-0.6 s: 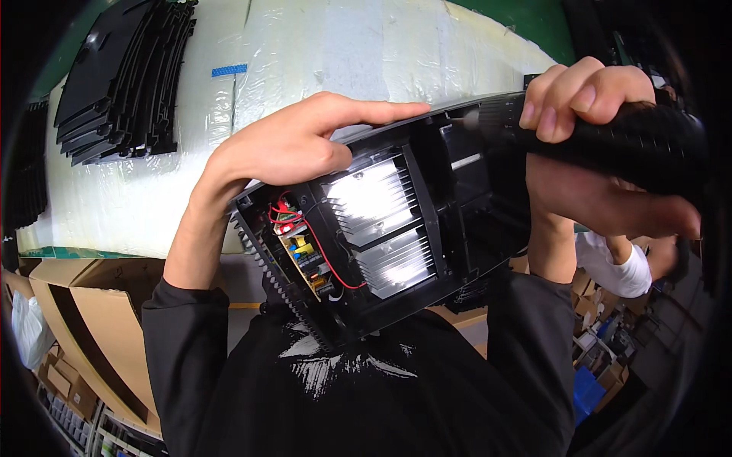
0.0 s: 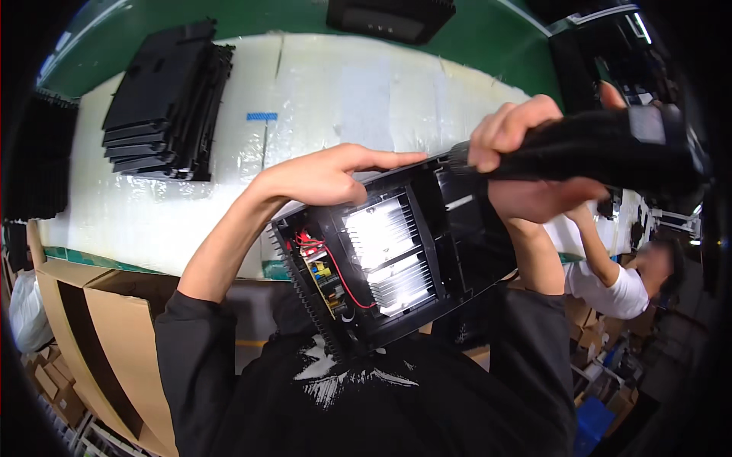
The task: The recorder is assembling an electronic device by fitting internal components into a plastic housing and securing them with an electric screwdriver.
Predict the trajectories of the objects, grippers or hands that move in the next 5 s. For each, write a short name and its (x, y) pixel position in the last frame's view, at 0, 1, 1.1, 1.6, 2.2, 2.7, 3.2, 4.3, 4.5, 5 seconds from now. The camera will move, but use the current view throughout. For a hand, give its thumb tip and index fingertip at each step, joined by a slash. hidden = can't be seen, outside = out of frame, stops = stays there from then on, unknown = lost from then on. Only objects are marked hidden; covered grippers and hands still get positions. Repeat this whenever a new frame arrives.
black plastic device housing with heat sinks: (421, 246) (401, 156) (404, 164) (418, 164) (381, 168) (381, 183) (380, 192) (373, 187) (379, 187) (377, 193)
black electric screwdriver: (566, 146) (619, 302) (615, 293) (623, 233) (612, 162) hidden hidden (539, 343) (539, 325) (533, 329)
left hand: (353, 198)/(426, 158) (440, 86)/(465, 116) (440, 102)/(459, 131) (445, 316)/(476, 267) (360, 304)/(406, 286) (346, 302)/(390, 284) (341, 305)/(388, 285) (345, 301)/(387, 288) (346, 304)/(387, 287) (340, 307)/(383, 287)
right hand: (622, 234)/(511, 138) (622, 351)/(630, 292) (623, 341)/(625, 280) (659, 273)/(638, 219) (651, 151)/(653, 152) unknown

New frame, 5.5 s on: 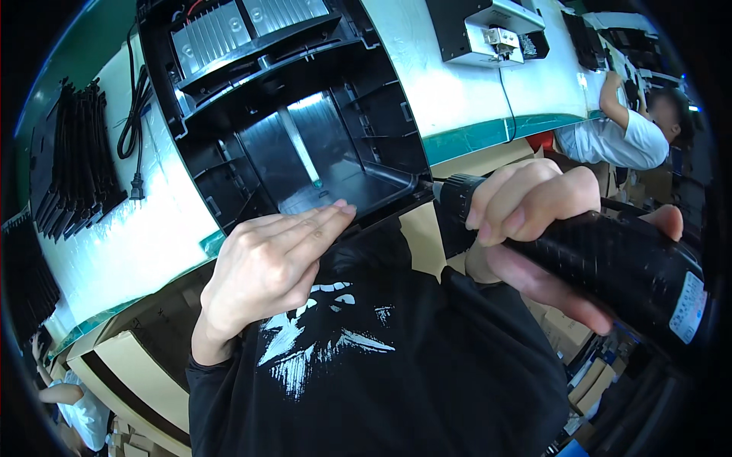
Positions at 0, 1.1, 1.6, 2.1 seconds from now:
black plastic device housing with heat sinks: (282, 101) (302, 67) (314, 68) (319, 68)
black electric screwdriver: (572, 246) (631, 73) (606, 40) hidden
left hand: (306, 245)/(342, 214) (345, 216)/(333, 199) (349, 216)/(333, 187) (357, 203)/(333, 189)
right hand: (607, 357)/(596, 210) (686, 122)/(643, 61) unknown

